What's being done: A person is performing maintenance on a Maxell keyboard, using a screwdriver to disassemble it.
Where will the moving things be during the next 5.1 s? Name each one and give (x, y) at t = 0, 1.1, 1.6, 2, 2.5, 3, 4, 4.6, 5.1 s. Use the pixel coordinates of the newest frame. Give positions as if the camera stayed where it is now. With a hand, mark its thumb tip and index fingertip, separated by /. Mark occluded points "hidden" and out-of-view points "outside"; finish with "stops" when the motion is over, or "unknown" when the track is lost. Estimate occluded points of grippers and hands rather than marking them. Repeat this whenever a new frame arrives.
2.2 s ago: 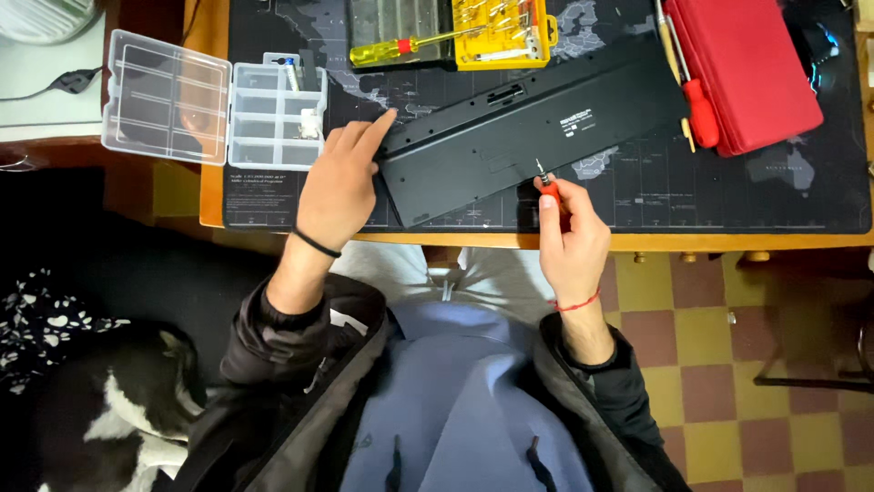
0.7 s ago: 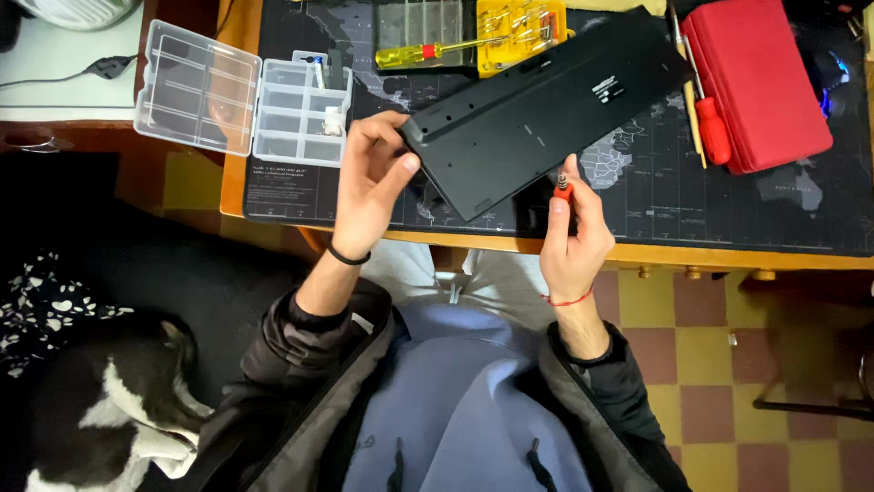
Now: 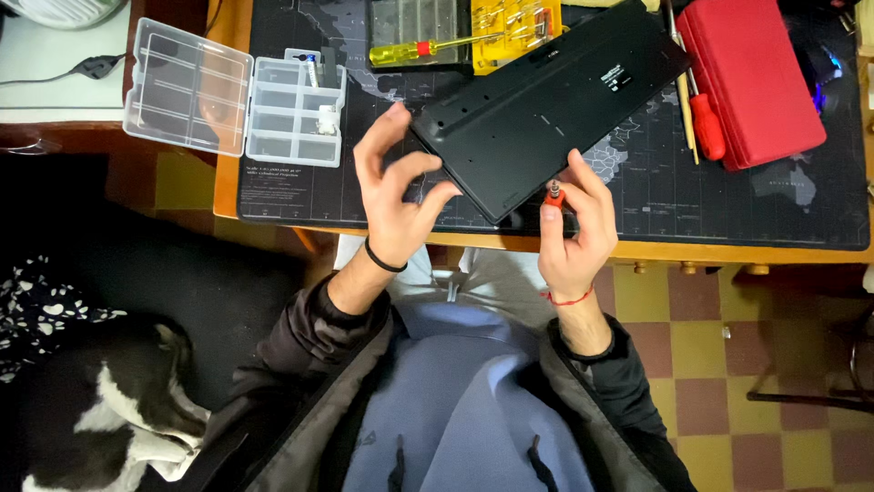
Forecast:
black Maxell keyboard: (549, 109) (563, 113) (563, 122) (563, 130) (570, 138) (583, 127) (531, 128) (529, 118) (521, 117)
red and yellow screwdriver: (553, 198) (560, 205) (569, 196) (574, 204) (589, 217) (625, 196) (549, 217) (492, 196) (478, 194)
left hand: (462, 185)/(435, 160) (463, 193)/(464, 193) (465, 230)/(453, 193) (444, 201)/(442, 145) (448, 192)/(463, 165) (505, 237)/(481, 138) (418, 205)/(433, 205) (400, 192)/(407, 142) (402, 179)/(397, 138)
right hand: (550, 202)/(552, 184) (556, 210)/(554, 199) (569, 199)/(560, 192) (573, 207)/(567, 200) (588, 220)/(579, 210) (628, 203)/(617, 188) (527, 224)/(548, 200) (489, 203)/(496, 185) (473, 202)/(491, 174)

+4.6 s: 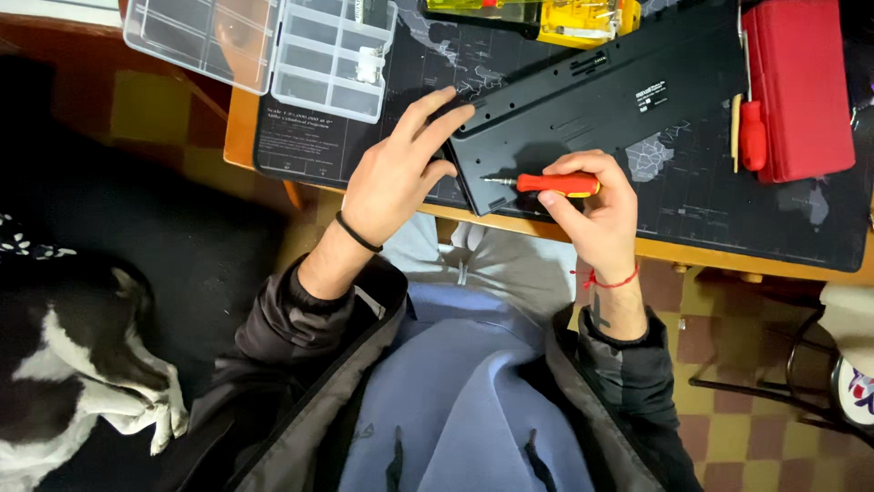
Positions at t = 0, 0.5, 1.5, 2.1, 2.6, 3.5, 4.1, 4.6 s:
red and yellow screwdriver: (549, 183) (541, 180) (465, 191) (454, 200) (457, 204) (459, 205) (468, 194) (434, 201)
left hand: (443, 164)/(467, 110) (452, 151)/(457, 103) (479, 216)/(459, 173) (463, 214)/(464, 183) (466, 213)/(470, 194) (472, 215)/(471, 193) (487, 202)/(485, 178) (435, 213)/(423, 189)
right hand: (543, 190)/(557, 173) (532, 188)/(560, 161) (466, 201)/(458, 157) (512, 194)/(510, 155) (506, 187)/(507, 161) stops

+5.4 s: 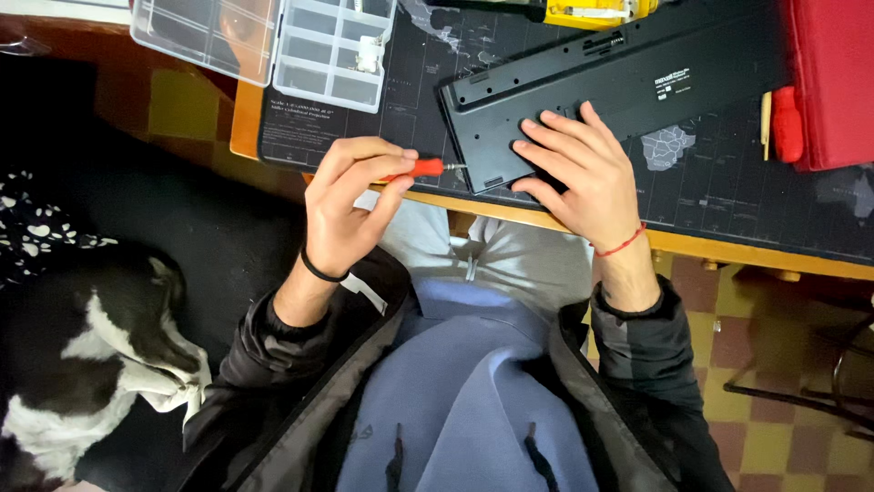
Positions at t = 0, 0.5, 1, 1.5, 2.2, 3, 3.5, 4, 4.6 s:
black Maxell keyboard: (624, 93) (639, 92) (625, 91) (616, 102) (606, 124) (600, 112) (576, 106) stops
red and yellow screwdriver: (421, 168) (520, 185) (690, 188) (730, 200) (768, 225) (788, 229) (746, 227) (744, 229) (735, 211)
left hand: (409, 174)/(411, 159) (534, 211)/(534, 162) (579, 174)/(602, 38) (554, 166)/(599, 37) (532, 183)/(600, 56) (608, 183)/(677, 113) (641, 190)/(697, 99) (641, 185)/(717, 98) (637, 188)/(714, 103)
right hand: (506, 180)/(514, 145) (528, 164)/(527, 145) (665, 176)/(680, 170) (704, 187)/(720, 181) (747, 210)/(756, 207) (776, 216)/(762, 207) (720, 213)/(732, 203) (713, 213)/(724, 206) (710, 206)/(721, 193)

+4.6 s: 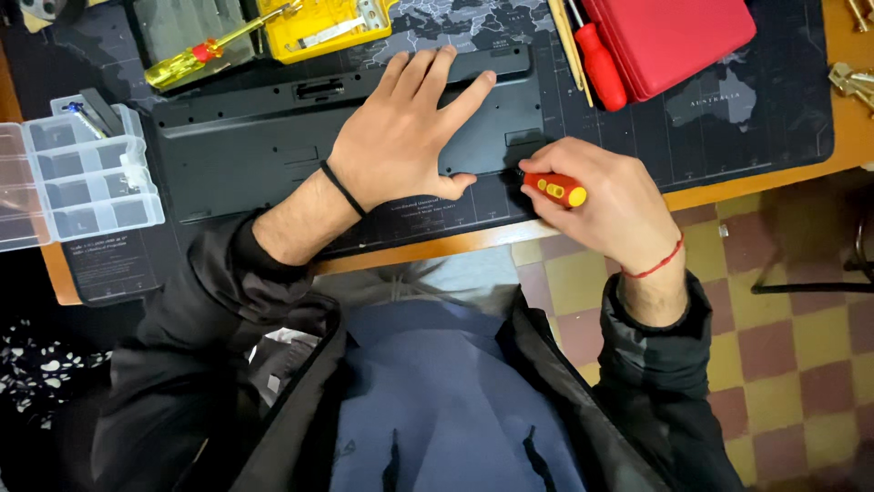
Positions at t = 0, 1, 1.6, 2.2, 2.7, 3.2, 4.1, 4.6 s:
red and yellow screwdriver: (552, 186) (557, 210) (577, 191) (572, 189) (556, 194) (539, 177) (520, 178) (520, 224)
right hand: (526, 189)/(529, 173) (524, 203)/(528, 186) (547, 189)/(557, 176) (544, 189)/(554, 172) (527, 188)/(538, 180) (518, 182)/(520, 167) (506, 182)/(513, 169) (504, 206)/(517, 209)

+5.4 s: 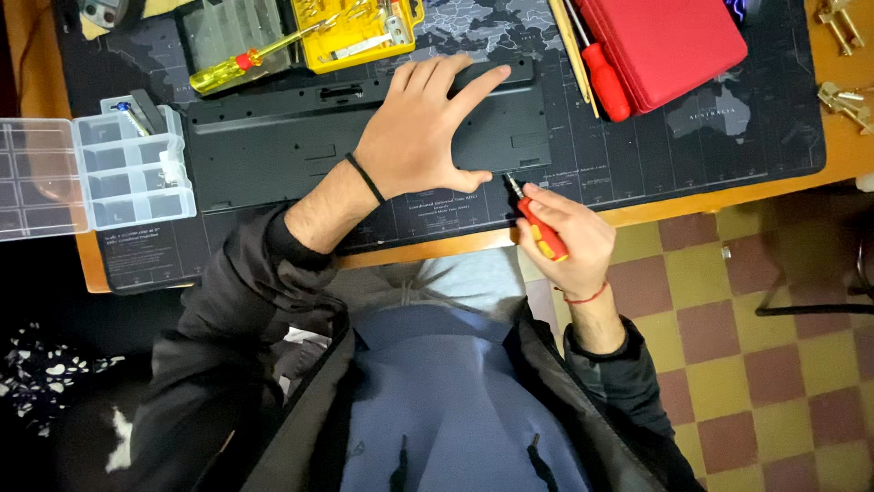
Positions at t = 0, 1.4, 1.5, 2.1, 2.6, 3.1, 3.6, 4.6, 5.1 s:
red and yellow screwdriver: (539, 225) (571, 201) (569, 194) (575, 198) (570, 208) (608, 196) (596, 206) (571, 207) (561, 207)
left hand: (486, 185)/(502, 71) (511, 186)/(527, 71) (514, 186)/(532, 71) (508, 181)/(533, 72) (510, 179)/(532, 74) (507, 181)/(524, 88) (501, 187)/(525, 86) (505, 183)/(524, 86) (490, 193)/(509, 74)
right hand: (519, 219)/(530, 209) (543, 197)/(555, 189) (539, 196)/(553, 185) (545, 196)/(561, 193) (542, 203)/(555, 199) (574, 195)/(587, 182) (567, 195)/(568, 187) (543, 198)/(547, 193) (533, 199)/(537, 195)

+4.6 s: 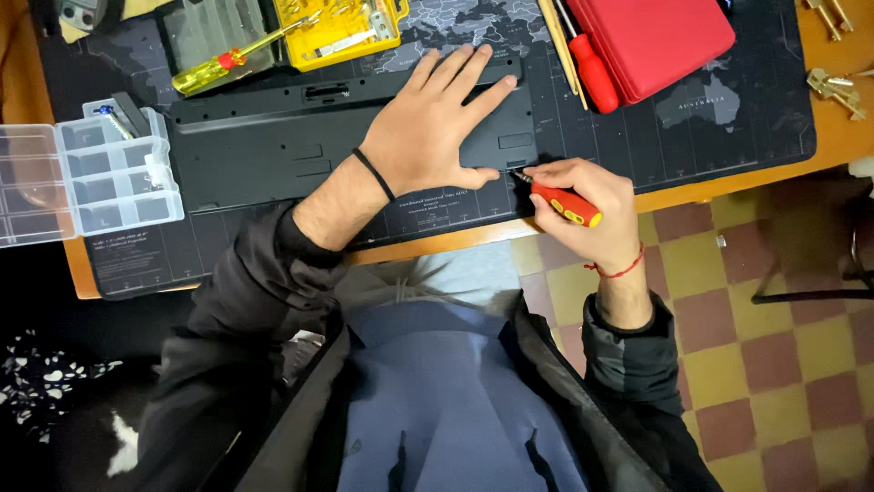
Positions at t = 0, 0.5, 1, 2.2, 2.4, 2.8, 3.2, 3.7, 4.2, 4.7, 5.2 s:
black Maxell keyboard: (352, 135) (352, 135) (351, 133) (361, 137) (369, 139) (373, 137) (370, 140) (374, 141) (377, 143) stops
red and yellow screwdriver: (561, 201) (550, 201) (545, 184) (612, 155) (612, 153) (602, 163) (596, 166) (599, 169) (596, 165) (599, 163) (593, 166)
left hand: (495, 178)/(511, 80) (481, 188)/(495, 68) (484, 181)/(507, 71) (482, 197)/(514, 87) (489, 201)/(523, 91) (490, 202)/(524, 85) (501, 212)/(523, 82) (506, 211)/(534, 87) (502, 211)/(536, 93) stops
right hand: (533, 192)/(537, 187) (523, 194)/(527, 190) (527, 188)/(524, 177) (586, 148)/(590, 128) (589, 146)/(589, 123) (564, 158)/(576, 135) (554, 165)/(569, 141) (566, 165)/(573, 150) (566, 159)/(570, 145) (569, 159)/(573, 144) (568, 160)/(565, 147)

